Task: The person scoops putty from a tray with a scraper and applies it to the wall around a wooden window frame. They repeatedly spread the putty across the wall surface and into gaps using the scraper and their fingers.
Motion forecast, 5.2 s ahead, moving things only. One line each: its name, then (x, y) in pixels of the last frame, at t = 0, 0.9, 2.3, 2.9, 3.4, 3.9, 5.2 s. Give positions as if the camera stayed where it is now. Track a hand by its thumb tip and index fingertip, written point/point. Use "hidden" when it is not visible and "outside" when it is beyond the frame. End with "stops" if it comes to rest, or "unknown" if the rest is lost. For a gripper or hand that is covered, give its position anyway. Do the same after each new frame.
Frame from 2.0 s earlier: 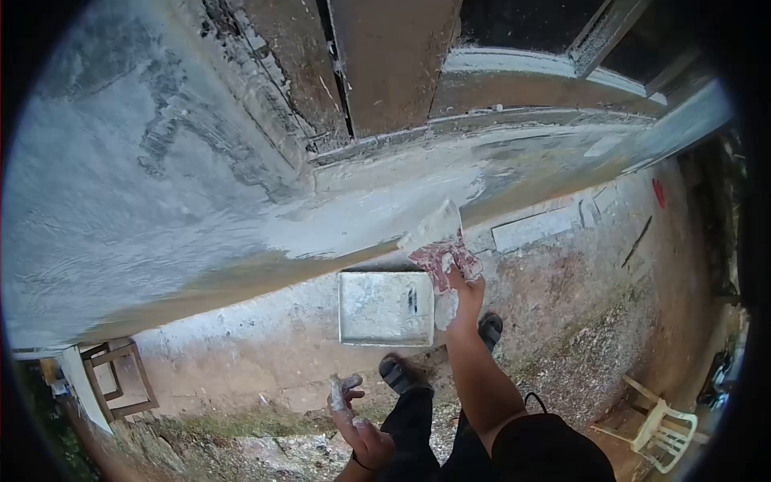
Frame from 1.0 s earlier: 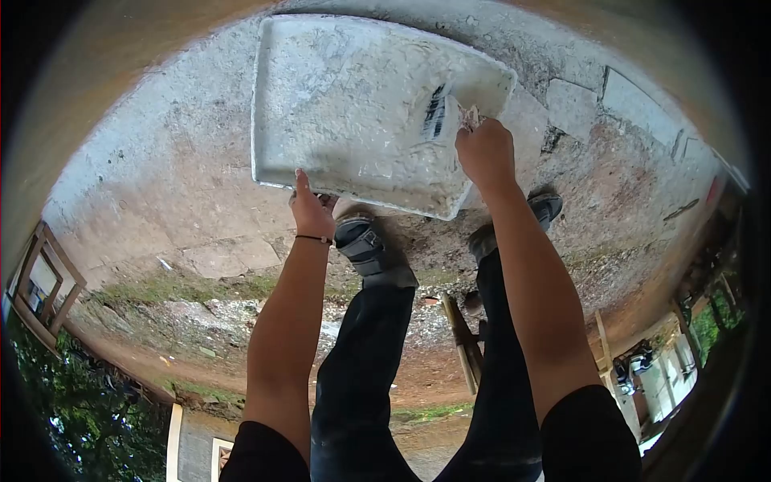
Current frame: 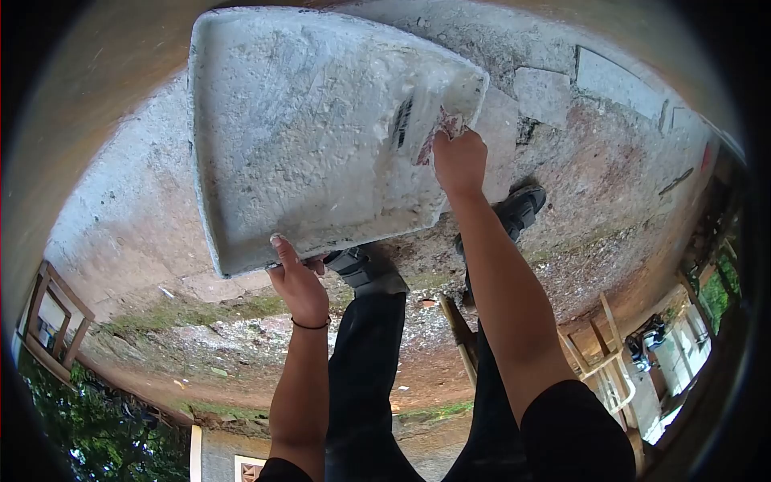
red putty-covered scraper: (436, 133) (441, 187) hidden hidden hidden hidden hidden
white rectangular putty tray: (325, 133) (341, 140) (325, 137) stops
left hand: (273, 236)/(299, 241) (277, 213)/(299, 217) unknown
right hand: (441, 135)/(449, 144) (471, 187)/(463, 178) unknown

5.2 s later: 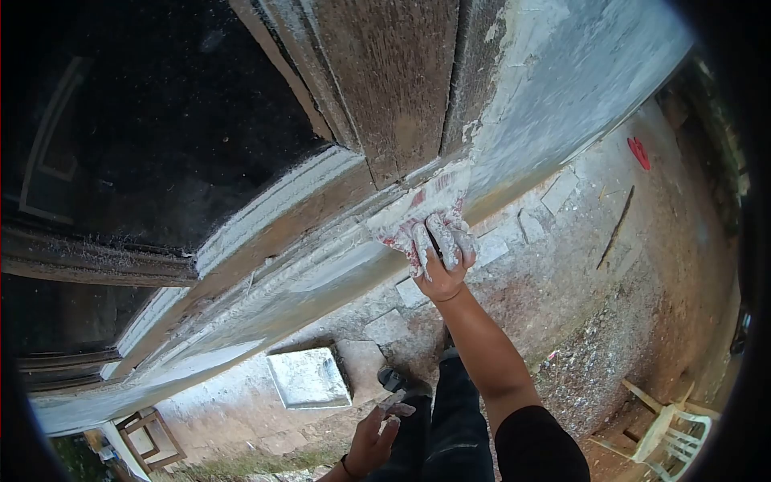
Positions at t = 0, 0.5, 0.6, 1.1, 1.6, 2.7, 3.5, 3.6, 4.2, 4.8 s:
red putty-covered scraper: (420, 217) (428, 216) (432, 219) (452, 206) (460, 204) (455, 230) (436, 244) (419, 254) (426, 249) (431, 235)
left hand: (395, 420)/(399, 396) (410, 430)/(414, 405) (411, 430)/(415, 408) (415, 431)/(420, 407) (415, 428)/(419, 402) (406, 423)/(415, 399) (405, 423)/(403, 390) (402, 420)/(407, 389) (363, 377)/(367, 343) (378, 320)/(355, 271)
right hand: (414, 256)/(420, 235) (421, 258)/(425, 238) (429, 263)/(432, 243) (438, 244)/(447, 231) (443, 244)/(454, 229) (446, 282)/(457, 258) (452, 264)/(447, 240) (443, 271)/(436, 245) (456, 261)/(450, 237) (455, 249)/(452, 229)

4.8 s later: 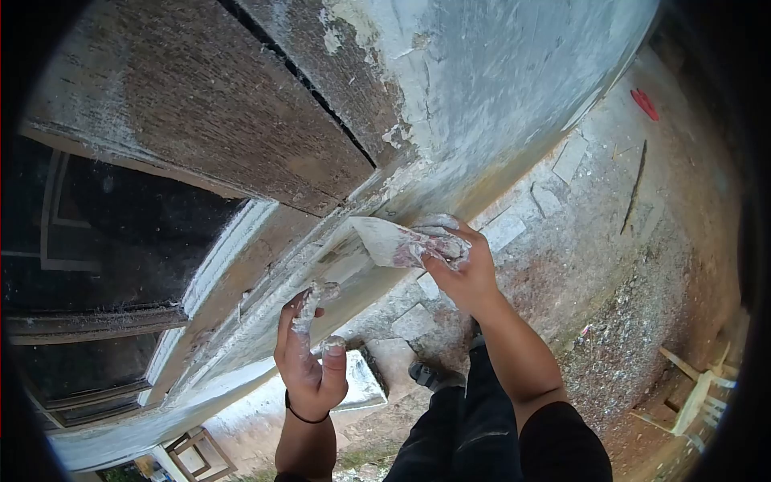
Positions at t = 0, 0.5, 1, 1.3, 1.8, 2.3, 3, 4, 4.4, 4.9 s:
red putty-covered scraper: (398, 245) (469, 225) (401, 246) (391, 223) (393, 230) (416, 229) (385, 238) (398, 362) (336, 407) (357, 392)
left hand: (336, 340)/(312, 297) (345, 339)/(327, 308) (336, 362)/(316, 325) (333, 368)/(311, 331) (337, 367)/(321, 326) (332, 369)/(318, 336) (337, 401)/(328, 371) (370, 445)/(365, 433) (316, 455)/(311, 444) (322, 442)/(324, 438)
right hand: (425, 255)/(419, 235) (476, 256)/(476, 229) (402, 301)/(409, 275) (392, 287)/(402, 259) (395, 299)/(405, 271) (421, 289)/(427, 273) (387, 299)/(392, 276) (422, 364)/(420, 350) (340, 402)/(340, 396) (353, 390)/(362, 387)

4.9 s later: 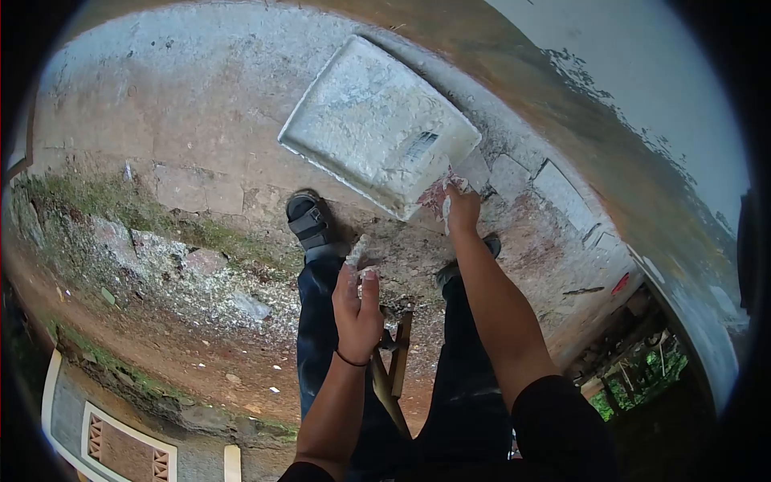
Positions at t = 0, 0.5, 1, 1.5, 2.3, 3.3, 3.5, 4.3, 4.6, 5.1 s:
red putty-covered scraper: (434, 189) (412, 172) (404, 163) (396, 157) (361, 153) (598, 305) (656, 369) (711, 320) (715, 310) (711, 311)
left hand: (368, 272)/(370, 258) (377, 188)/(375, 189) (363, 197)/(360, 201) (353, 206)/(349, 209) (330, 212)/(330, 206) (561, 400)/(556, 393) (610, 405)/(609, 396) (652, 384)/(650, 375) (657, 379)/(657, 368) (658, 378)/(659, 367)
right hand: (446, 185)/(451, 193) (420, 175)/(423, 184) (411, 168)/(414, 165) (403, 158)/(405, 154) (354, 168)/(364, 158) (612, 313)/(605, 294) (660, 370)/(664, 355) (704, 330)/(706, 316) (710, 319)/(710, 309) (702, 327)/(702, 315)

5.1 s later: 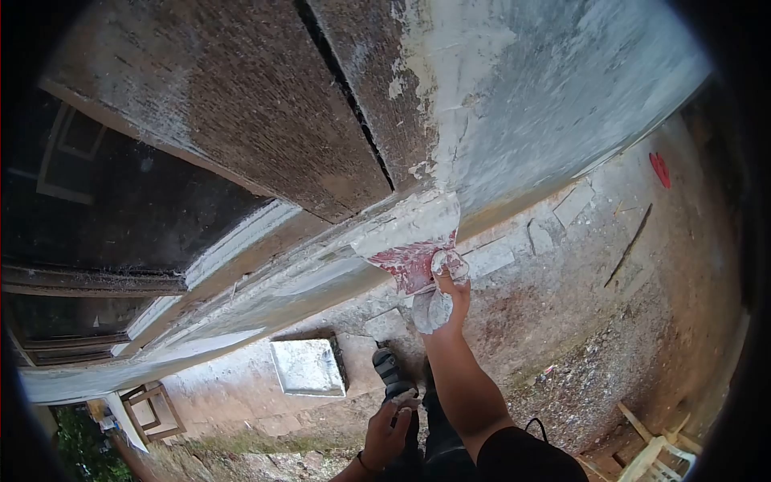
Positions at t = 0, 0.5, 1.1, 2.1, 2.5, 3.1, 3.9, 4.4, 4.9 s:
red putty-covered scraper: (412, 245) (428, 269) (381, 243) (446, 288) (422, 236) (414, 258) (442, 266) (376, 269) (403, 257)
left hand: (406, 411)/(410, 396) (401, 415)/(406, 406) (378, 412)/(384, 402) (386, 414)/(394, 405) (392, 415)/(400, 405) (343, 376)/(351, 362) (351, 319)/(347, 288) (339, 330)/(323, 290) (317, 349)/(310, 316)
right hand: (436, 272)/(444, 250) (419, 317)/(436, 304) (370, 264)/(367, 253) (455, 320)/(469, 290) (442, 258)/(454, 241) (400, 291)/(419, 268) (445, 295)/(455, 273) (369, 316)/(379, 287) (385, 301)/(410, 271)

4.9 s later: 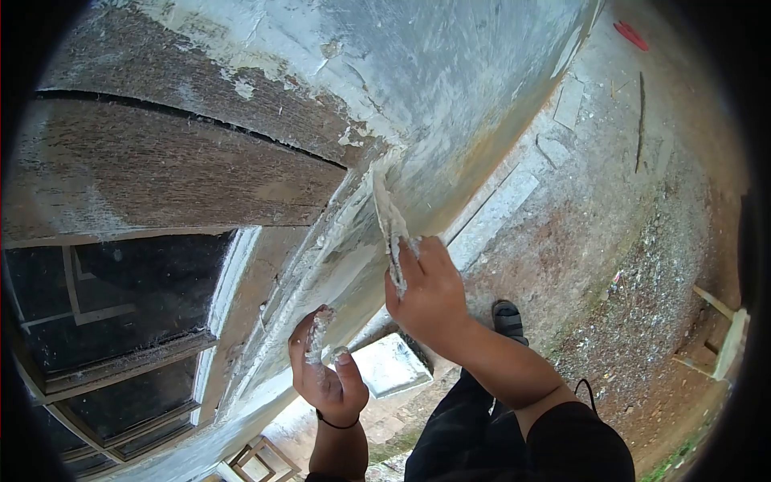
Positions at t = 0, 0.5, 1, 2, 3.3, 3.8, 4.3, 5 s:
red putty-covered scraper: (392, 227) (411, 243) (386, 222) (402, 206) (409, 227) (380, 245) (379, 242) (408, 231)
left hand: (340, 348)/(323, 319) (337, 354)/(318, 326) (329, 354)/(314, 328) (347, 355)/(333, 328) (334, 354)/(319, 323) (325, 354)/(310, 329) (323, 351)/(310, 327) (330, 359)/(321, 331)
right hand: (395, 276)/(403, 237) (431, 273)/(431, 251) (418, 227)/(418, 207) (429, 211)/(432, 191) (438, 229)/(440, 210) (413, 254)/(418, 230) (413, 247)/(417, 225) (439, 236)/(438, 217)

